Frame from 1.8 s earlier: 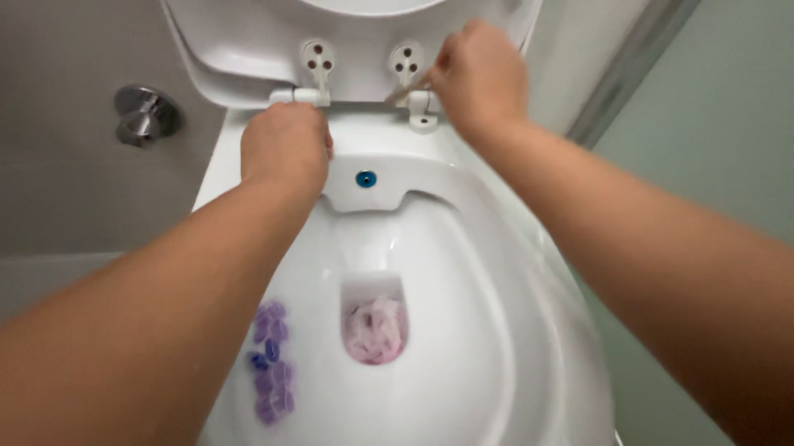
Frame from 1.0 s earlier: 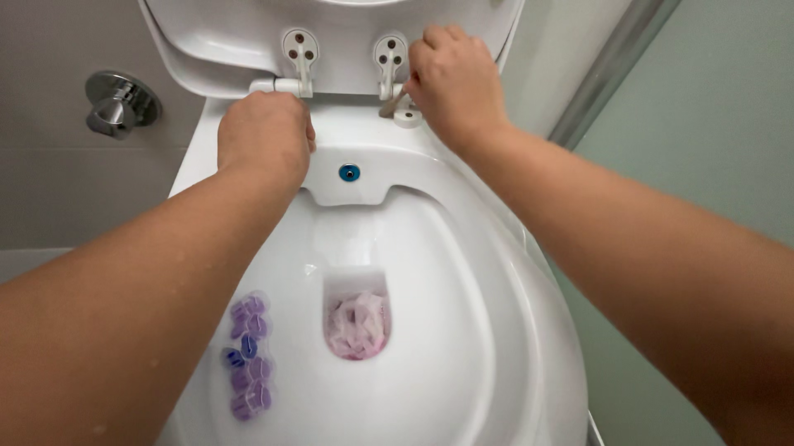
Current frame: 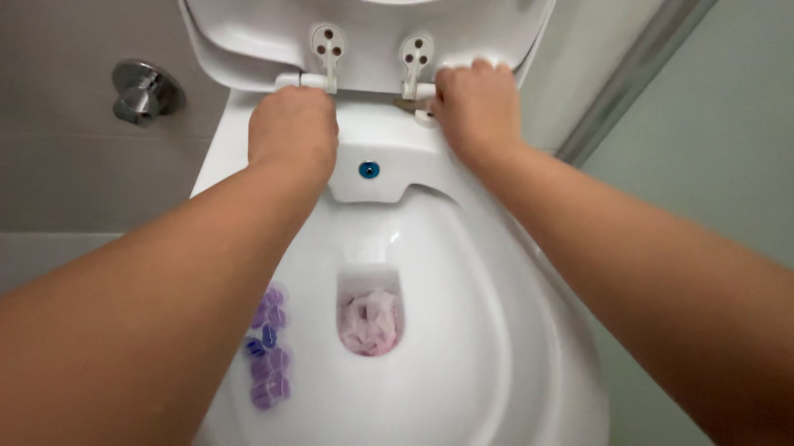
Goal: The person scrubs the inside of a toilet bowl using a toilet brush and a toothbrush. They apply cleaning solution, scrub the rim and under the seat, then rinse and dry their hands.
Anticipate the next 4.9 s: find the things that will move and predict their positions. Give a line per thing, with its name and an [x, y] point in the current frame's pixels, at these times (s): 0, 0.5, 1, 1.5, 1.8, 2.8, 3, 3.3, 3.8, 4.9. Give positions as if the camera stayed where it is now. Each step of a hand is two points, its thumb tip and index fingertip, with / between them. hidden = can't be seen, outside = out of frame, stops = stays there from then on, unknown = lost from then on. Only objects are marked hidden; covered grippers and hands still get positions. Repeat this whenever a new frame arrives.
wooden toothbrush: [419, 107] [381, 146] [382, 123] [397, 123] [393, 176] [402, 125] [381, 191] [336, 89] [333, 64] [321, 43]
left hand: [313, 135]/[314, 133] [310, 131]/[309, 128] [308, 135]/[309, 128] [306, 133]/[313, 126] [302, 152]/[304, 138] [285, 177]/[267, 154] [281, 174]/[264, 150] [278, 176]/[262, 150] [279, 177]/[261, 153] [265, 187]/[251, 160]
right hand: [429, 108]/[441, 104] [390, 156]/[397, 175] [386, 140]/[389, 148] [397, 130]/[409, 144] [406, 175]/[419, 185] [415, 126]/[419, 143] [398, 179]/[397, 190] [359, 85]/[365, 91] [358, 63]/[368, 70] [337, 44]/[350, 48]

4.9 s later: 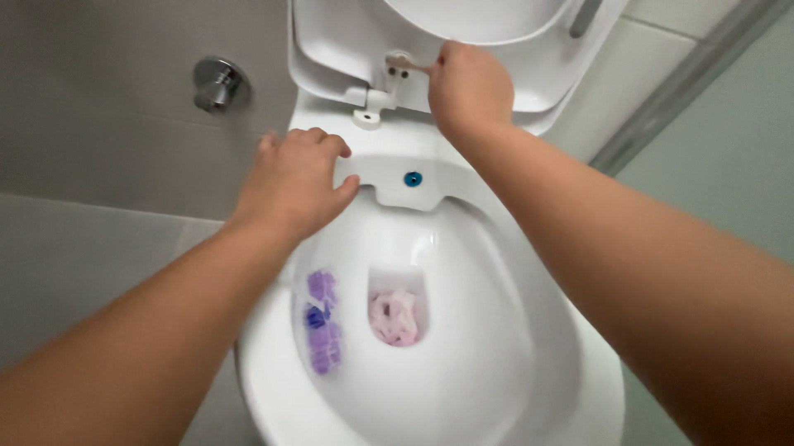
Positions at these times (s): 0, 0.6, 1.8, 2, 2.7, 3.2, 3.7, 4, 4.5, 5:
wooden toothbrush: [419, 68] [398, 121] [495, 124] [504, 126] [489, 124] [473, 119] [476, 119] [499, 128] [507, 166] [532, 175]
left hand: [351, 182]/[341, 157] [351, 183]/[339, 157] [365, 152]/[354, 140] [368, 157]/[350, 138] [356, 123]/[361, 122] [358, 130]/[364, 122] [355, 129]/[364, 126] [377, 145]/[364, 130] [385, 146]/[368, 128] [382, 152]/[367, 135]
right hand: [434, 71]/[443, 76] [423, 137]/[420, 136] [528, 121]/[526, 122] [527, 126]/[528, 126] [502, 124]/[522, 118] [499, 124]/[505, 110] [491, 112]/[508, 99] [516, 124]/[537, 124] [516, 171]/[531, 186] [545, 182]/[548, 183]

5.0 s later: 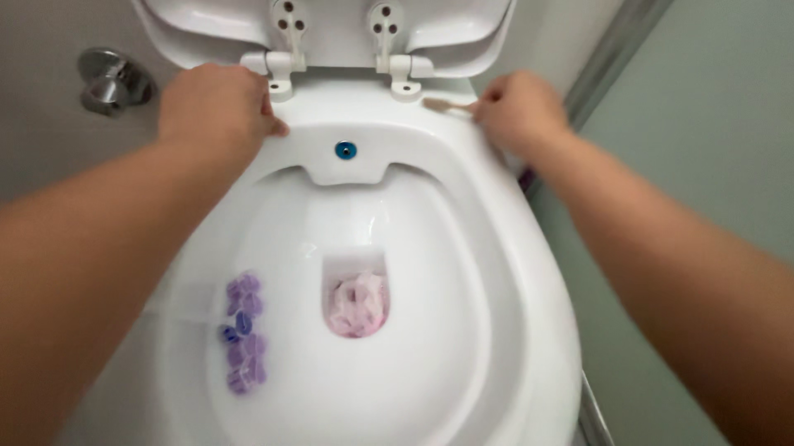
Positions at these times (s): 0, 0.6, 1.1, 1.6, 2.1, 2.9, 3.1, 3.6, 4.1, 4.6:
wooden toothbrush: [459, 108] [427, 94] [412, 138] [392, 143] [376, 141] [386, 180] [377, 137] [342, 144] [345, 170] [363, 184]
left hand: [279, 135]/[257, 122] [282, 140]/[262, 127] [286, 139]/[263, 125] [308, 227]/[282, 161] [294, 217]/[267, 157] [266, 191]/[209, 136] [265, 194]/[215, 136] [258, 198]/[246, 179] [257, 190]/[249, 179] [261, 191]/[254, 186]
right hand: [474, 110]/[480, 111] [441, 100]/[439, 112] [432, 148]/[446, 150] [404, 167]/[412, 174] [387, 160]/[392, 162] [403, 162]/[406, 170] [386, 137]/[401, 140] [353, 149]/[369, 160] [362, 157]/[367, 149] [375, 168]/[376, 167]

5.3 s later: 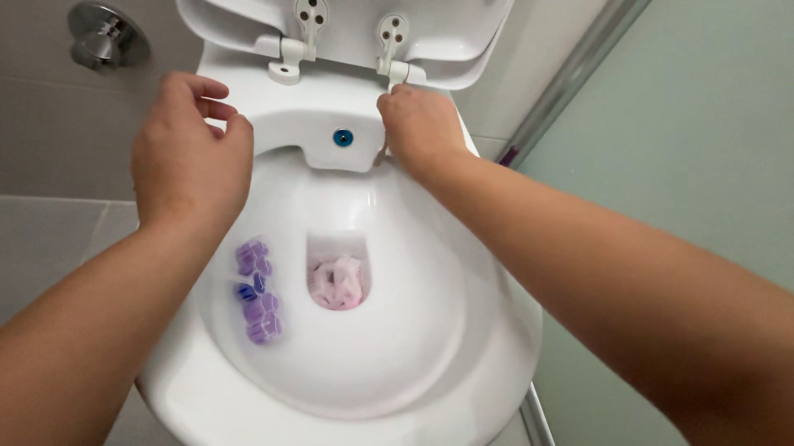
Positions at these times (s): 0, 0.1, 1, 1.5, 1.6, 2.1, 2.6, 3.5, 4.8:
wooden toothbrush: [383, 150] [393, 151] [417, 155] [460, 207] [470, 203] [369, 148] [366, 180] hidden hidden
left hand: [234, 123]/[213, 100] [234, 125]/[213, 101] [240, 135]/[219, 110] [246, 139]/[225, 117] [245, 139]/[227, 116] [241, 129]/[227, 107] [296, 165]/[284, 151] unknown
right hand: [399, 124]/[394, 121] [407, 136]/[406, 133] [428, 149]/[433, 141] [471, 197]/[480, 190] [477, 196]/[489, 188] [389, 152]/[402, 151] [383, 159]/[387, 155] unknown

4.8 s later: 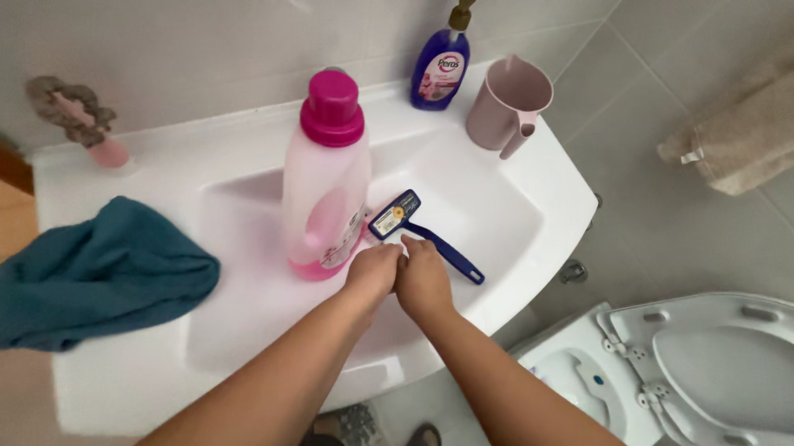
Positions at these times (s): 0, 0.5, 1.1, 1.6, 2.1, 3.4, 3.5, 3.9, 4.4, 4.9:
large pink cleaner bottle: [328, 186] [328, 186] [317, 179] [315, 155] [249, 116] [189, 57] stops
left hand: [401, 247]/[407, 262] [382, 206]/[392, 203] [273, 82]/[302, 114] [298, 166]/[278, 131] [195, 118]/[178, 62] [310, 149]/[322, 150] [315, 140]/[338, 138] [336, 137]/[355, 142] [333, 146]/[355, 157] [339, 147]/[354, 162]
right hand: [403, 251]/[404, 236] [412, 166]/[407, 182] [321, 83]/[316, 100] [328, 82]/[320, 94] [335, 83]/[333, 96] [334, 66]/[324, 81] [335, 67]/[323, 83] [367, 104]/[350, 120] [342, 141]/[340, 154] [343, 140]/[330, 156]

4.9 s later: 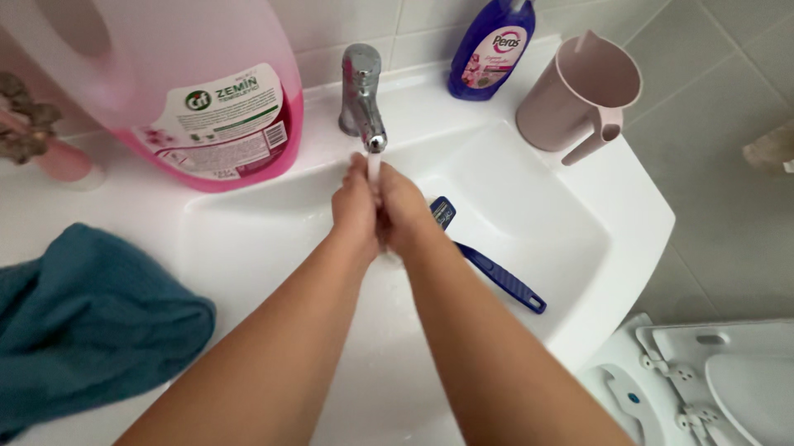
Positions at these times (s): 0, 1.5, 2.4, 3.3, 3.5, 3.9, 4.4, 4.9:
beige hand towel: [773, 149] [773, 149] [773, 149] [773, 149] [773, 149] [773, 149] [773, 149] outside
left hand: [362, 161]/[377, 176] [354, 179]/[370, 177] [793, 406]/[789, 407] outside outside outside outside outside
right hand: [368, 154]/[351, 173] [342, 104]/[349, 59] outside outside outside outside outside outside

